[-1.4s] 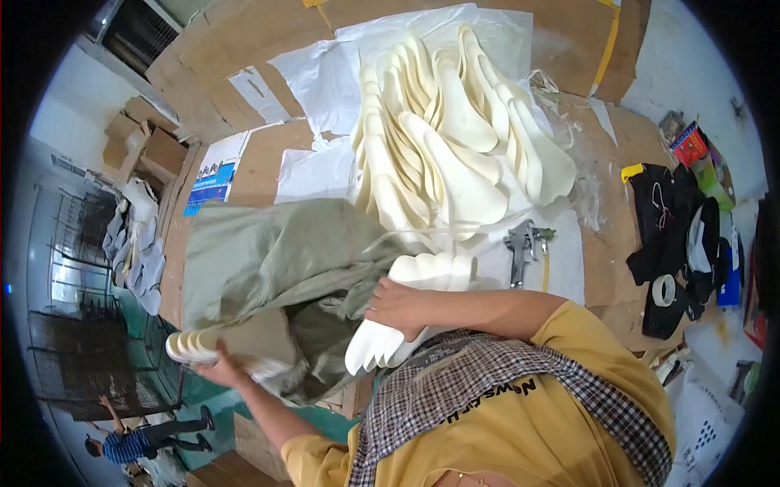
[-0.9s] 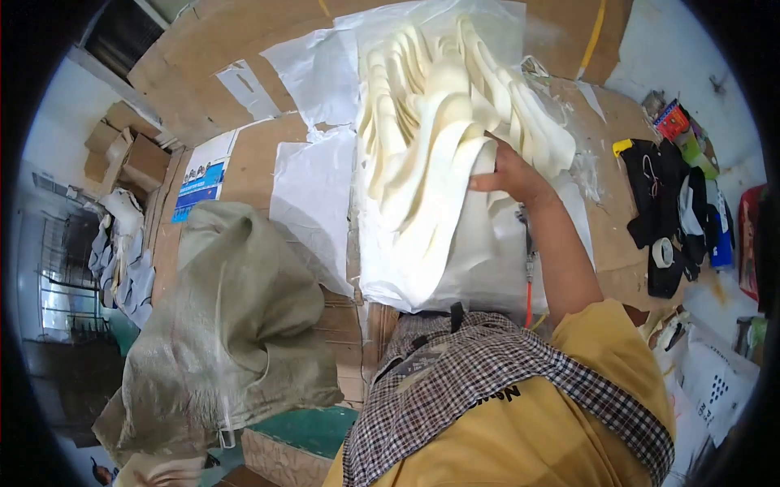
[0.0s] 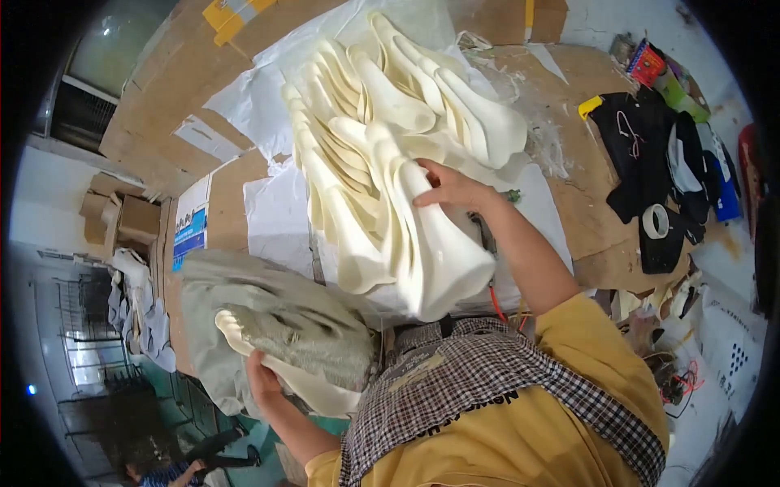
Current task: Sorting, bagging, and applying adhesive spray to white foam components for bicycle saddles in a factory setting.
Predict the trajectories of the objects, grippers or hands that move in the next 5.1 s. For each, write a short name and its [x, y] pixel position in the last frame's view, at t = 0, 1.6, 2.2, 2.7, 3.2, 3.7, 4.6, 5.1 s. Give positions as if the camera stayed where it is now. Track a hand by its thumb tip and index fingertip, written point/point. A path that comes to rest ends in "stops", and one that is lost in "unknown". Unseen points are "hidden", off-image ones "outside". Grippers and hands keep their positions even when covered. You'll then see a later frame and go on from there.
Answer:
metal spray gun: [484, 224] [484, 224] [484, 224] [484, 224] [484, 224] [565, 213] [572, 395] [596, 401]
gray-green woven sack: [271, 319] [238, 330] [262, 334] [285, 336] [285, 336] [290, 323] [280, 351] [280, 351]
stack of white foam saddle pads: [420, 225] [442, 257] stops
stack of white foam saddle pads: [286, 369] [285, 385] [281, 475] [447, 216] [515, 205] [521, 221] stops
left hand: [256, 351]/[257, 338] [284, 385]/[256, 364] [306, 452]/[286, 408] [416, 217]/[388, 156] [470, 205]/[453, 186] [357, 310]/[337, 294] [432, 301]/[418, 272] [425, 279]/[412, 256]
right hand: [414, 200]/[406, 164] [350, 257]/[347, 257] [310, 216]/[308, 212] [557, 320]/[528, 204] [523, 221]/[525, 194] [554, 247]/[560, 217] [564, 399]/[571, 366] [577, 414]/[596, 374]

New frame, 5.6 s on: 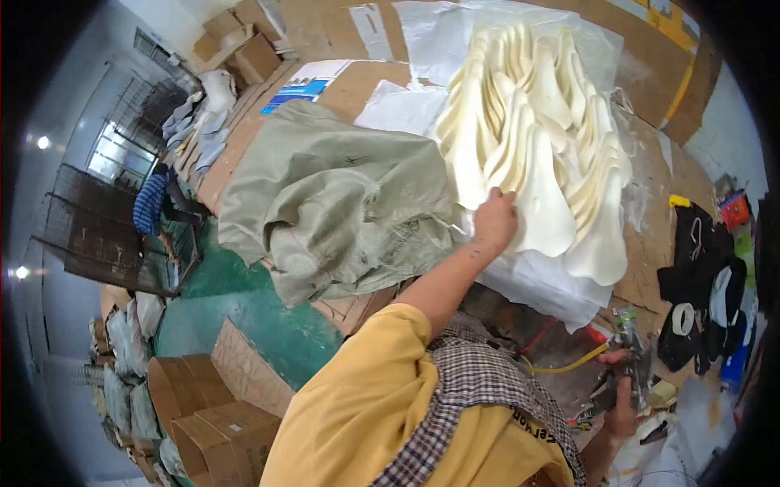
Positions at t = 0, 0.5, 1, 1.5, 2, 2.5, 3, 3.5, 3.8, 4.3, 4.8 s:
metal spray gun: [631, 353] [604, 359] [606, 377] [598, 381] [594, 444] [624, 424] [619, 424] [639, 417] [613, 404] [608, 320] [502, 248]
bunch of white foam saddle pads: hidden [426, 150] [465, 211] [477, 212] [528, 228] [523, 227] [594, 269] [497, 163] [596, 242] [475, 87] [309, 218]
left hand: [505, 210]/[505, 202] [419, 175]/[419, 166] [466, 199]/[480, 195] [466, 219]/[483, 219] [504, 227]/[497, 216] [499, 236]/[499, 224] [571, 275]/[567, 263] [497, 191]/[496, 181] [571, 247]/[566, 236] [467, 120]/[476, 127] [309, 248]/[325, 242]
right hand: [621, 377]/[619, 354] [590, 373]/[608, 340] [590, 402]/[615, 362] [572, 401]/[608, 364] [575, 454]/[607, 430] [606, 435]/[632, 409] [601, 438]/[624, 410] [619, 426]/[643, 399] [600, 412]/[614, 396] [602, 337]/[601, 330] [505, 263]/[503, 256]

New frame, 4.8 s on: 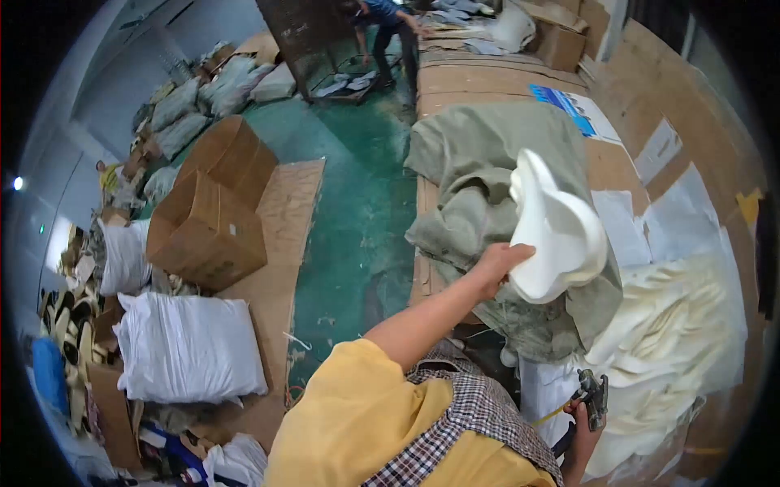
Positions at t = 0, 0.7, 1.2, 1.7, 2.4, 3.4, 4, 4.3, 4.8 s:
metal spray gun: [592, 396] [582, 400] [554, 438] [565, 436] [564, 405] [561, 371] [568, 373] [566, 382] [563, 484]
gray-green woven sack: [494, 207] [494, 207] [494, 207] [494, 207] [494, 207] [494, 207] [494, 207] [494, 207] [539, 222]
bunch of white foam saddle pads: [552, 231] [489, 200] [563, 197] [572, 217] [520, 198] [454, 167] [368, 242] [368, 242] hidden
left hand: [531, 247]/[533, 253] [481, 217]/[479, 219] [554, 211]/[552, 211] [568, 237]/[557, 235] [519, 218]/[514, 225] [442, 183]/[450, 190] [448, 201]/[441, 198] [496, 234]/[496, 230] [592, 341]/[605, 331]
right hand: [583, 405]/[584, 399] [572, 404]/[585, 391] [542, 439]/[557, 435] [551, 439]/[571, 432] [549, 411]/[568, 397] [548, 383]/[567, 362] [556, 386]/[575, 366] [554, 391]/[574, 376] [551, 481]/[573, 475]

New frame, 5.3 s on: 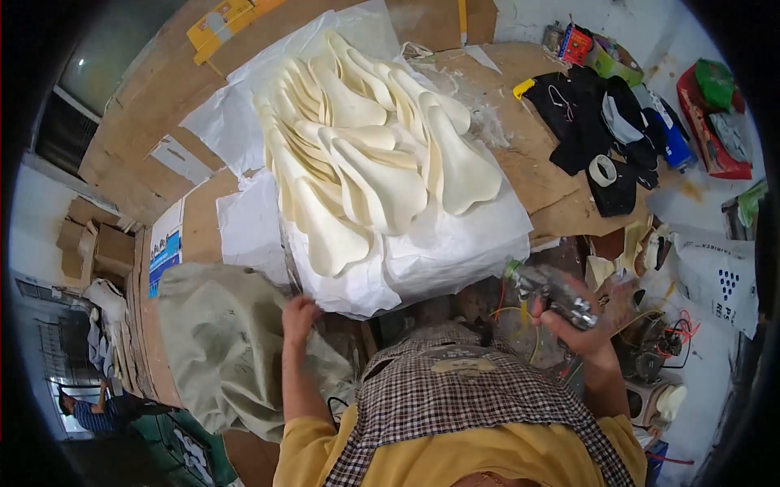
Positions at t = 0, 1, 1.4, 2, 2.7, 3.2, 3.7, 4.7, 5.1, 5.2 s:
metal spray gun: [553, 292] [552, 259] [538, 303] [565, 355] [614, 278] [612, 228] [569, 241] [458, 257] [458, 263] [444, 302]
bunch of white foam saddle pads: [327, 231] [317, 228] [301, 213] [383, 169] [456, 185] [333, 168] [458, 154] hidden hidden hidden
left hand: [310, 317]/[309, 314] [311, 257]/[305, 248] [296, 237]/[295, 226] [359, 191]/[340, 179] [438, 198]/[435, 181] [341, 203]/[339, 188] [440, 180]/[434, 167] [261, 273]/[255, 260] [321, 307]/[323, 301] [304, 285]/[301, 275]
right hand: [543, 320]/[541, 274] [542, 299]/[539, 243] [524, 342]/[531, 278] [542, 379]/[565, 332] [606, 307]/[611, 259] [601, 252]/[599, 218] [563, 261]/[563, 237] [461, 281]/[448, 245] [448, 297]/[451, 245] [442, 328]/[440, 278]

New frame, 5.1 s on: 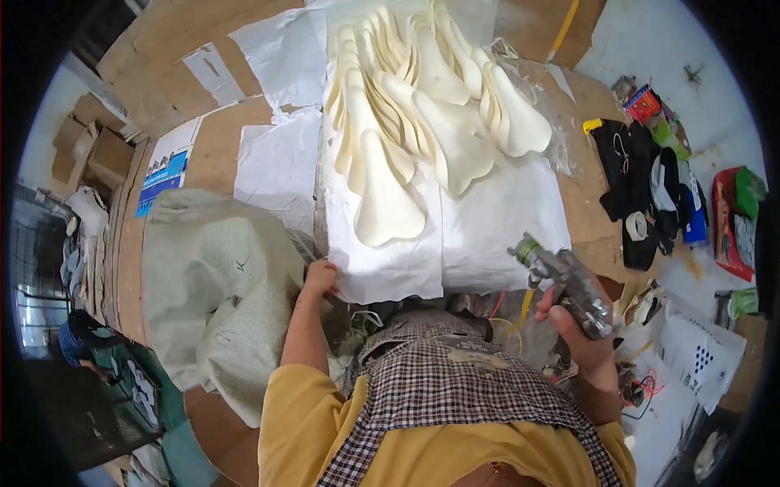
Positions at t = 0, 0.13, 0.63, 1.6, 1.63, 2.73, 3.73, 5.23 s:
metal spray gun: [565, 282] [534, 314] [613, 259] [640, 217] [638, 216] [647, 191] [630, 212] [619, 222]
bunch of white foam saddle pads: [384, 195] [384, 195] [378, 201] [500, 126] [503, 127] [522, 79] outside hidden
left hand: [337, 274]/[338, 267] [328, 247]/[326, 235] [348, 229]/[349, 219] [425, 172]/[419, 168] [423, 171]/[419, 167] [419, 140]/[416, 134] [275, 385]/[248, 354] [344, 180]/[335, 174]
right hand: [552, 313]/[558, 263] [527, 338]/[534, 289] [603, 285]/[606, 241] [635, 234]/[631, 210] [634, 232]/[631, 208] [643, 205]/[639, 180] [635, 232]/[619, 208] [616, 252]/[615, 206]

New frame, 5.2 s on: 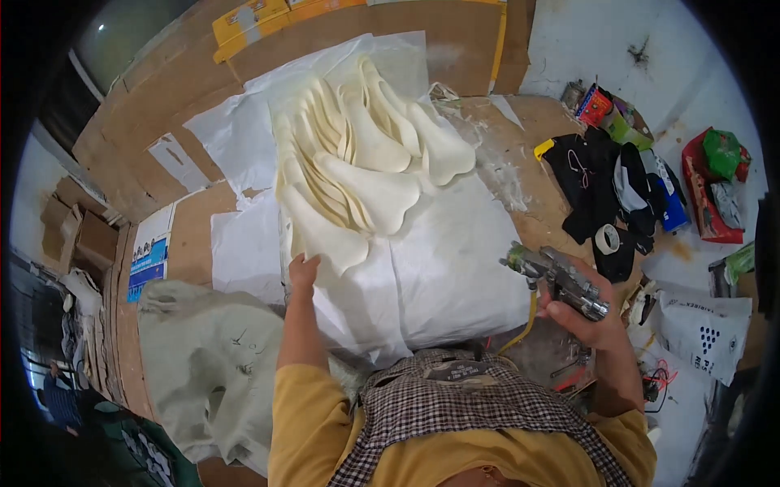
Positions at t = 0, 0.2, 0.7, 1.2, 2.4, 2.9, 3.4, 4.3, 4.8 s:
metal spray gun: [558, 278] [598, 253] [592, 237] [563, 231] [558, 180] [530, 203] [534, 225] [506, 237] [446, 251]
bunch of white foam saddle pads: [322, 235] [305, 224] [376, 196] [368, 207] [365, 224] [373, 154] [415, 153] [337, 231] outside
left hand: [318, 259]/[310, 253] [320, 239]/[314, 233] [368, 213]/[355, 211] [387, 222]/[369, 220] [367, 243]/[358, 234] [366, 170]/[363, 159] [406, 163]/[405, 156] [337, 259]/[331, 255] outside
right hand: [556, 310]/[554, 260] [588, 273]/[589, 236] [587, 252]/[586, 225] [572, 250]/[563, 219] [549, 201]/[545, 168] [528, 219]/[526, 196] [528, 240]/[530, 218] [506, 253]/[501, 237] [449, 266]/[446, 237]

